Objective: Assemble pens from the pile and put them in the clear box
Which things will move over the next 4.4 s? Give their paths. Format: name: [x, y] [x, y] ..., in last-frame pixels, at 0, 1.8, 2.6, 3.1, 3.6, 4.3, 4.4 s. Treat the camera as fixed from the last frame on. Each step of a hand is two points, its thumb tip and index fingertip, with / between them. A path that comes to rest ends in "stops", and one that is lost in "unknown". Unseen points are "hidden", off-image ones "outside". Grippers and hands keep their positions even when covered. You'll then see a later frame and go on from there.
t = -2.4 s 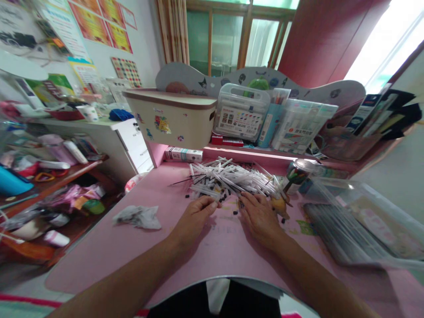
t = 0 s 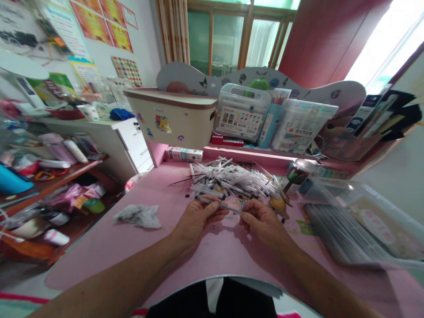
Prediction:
left hand: [223, 203]/[218, 202] [224, 214]/[222, 205] [225, 215]/[222, 207] stops
right hand: [240, 215]/[242, 215] [339, 200]/[331, 187] unknown

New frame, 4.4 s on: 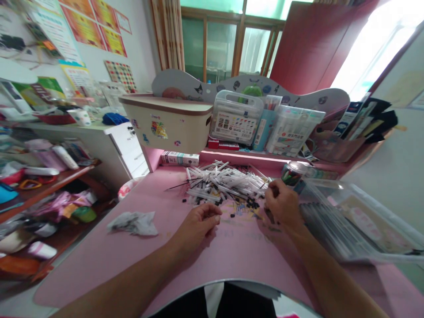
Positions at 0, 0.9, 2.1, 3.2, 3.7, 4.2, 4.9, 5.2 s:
translucent gel pen with black end: hidden [213, 230] [206, 215] [207, 214] [206, 210] [217, 208] [214, 204] [216, 204]
left hand: [223, 218]/[219, 214] [211, 204]/[216, 208] [199, 198]/[203, 197] [201, 200]/[204, 196] [203, 200]/[207, 198] [210, 203]/[215, 204] [207, 200]/[212, 201] [208, 201]/[214, 201]

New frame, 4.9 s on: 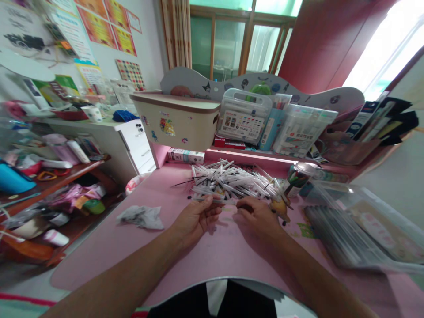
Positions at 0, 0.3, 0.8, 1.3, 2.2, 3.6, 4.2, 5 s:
translucent gel pen with black end: [219, 202] [220, 202] [221, 201] [221, 201] [223, 203] [222, 205] [223, 206] [219, 211]
left hand: [212, 198]/[217, 199] [213, 199]/[219, 199] [213, 198]/[218, 198] [215, 199]/[220, 199] [220, 201]/[223, 201] [221, 202]/[222, 201] [221, 203]/[223, 203] [218, 203]/[221, 207]
right hand: [239, 210]/[235, 212] [241, 203]/[240, 200] [240, 203]/[238, 200] [240, 204]/[237, 201] [240, 206]/[238, 204] [239, 209]/[238, 209] [236, 210]/[240, 218] [238, 214]/[239, 221]

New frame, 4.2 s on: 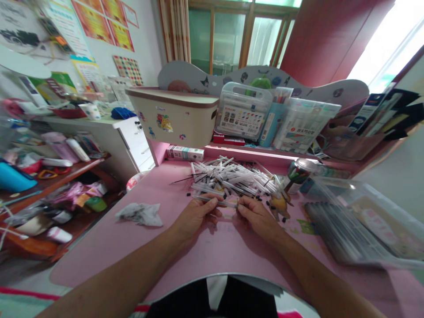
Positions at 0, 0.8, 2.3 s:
translucent gel pen with black end: [222, 203] [218, 208] [222, 221]
left hand: [220, 200]/[222, 200] [218, 200]/[220, 204] [227, 214]/[228, 217]
right hand: [236, 207]/[239, 214] [237, 210]/[238, 218] [237, 202]/[232, 199]

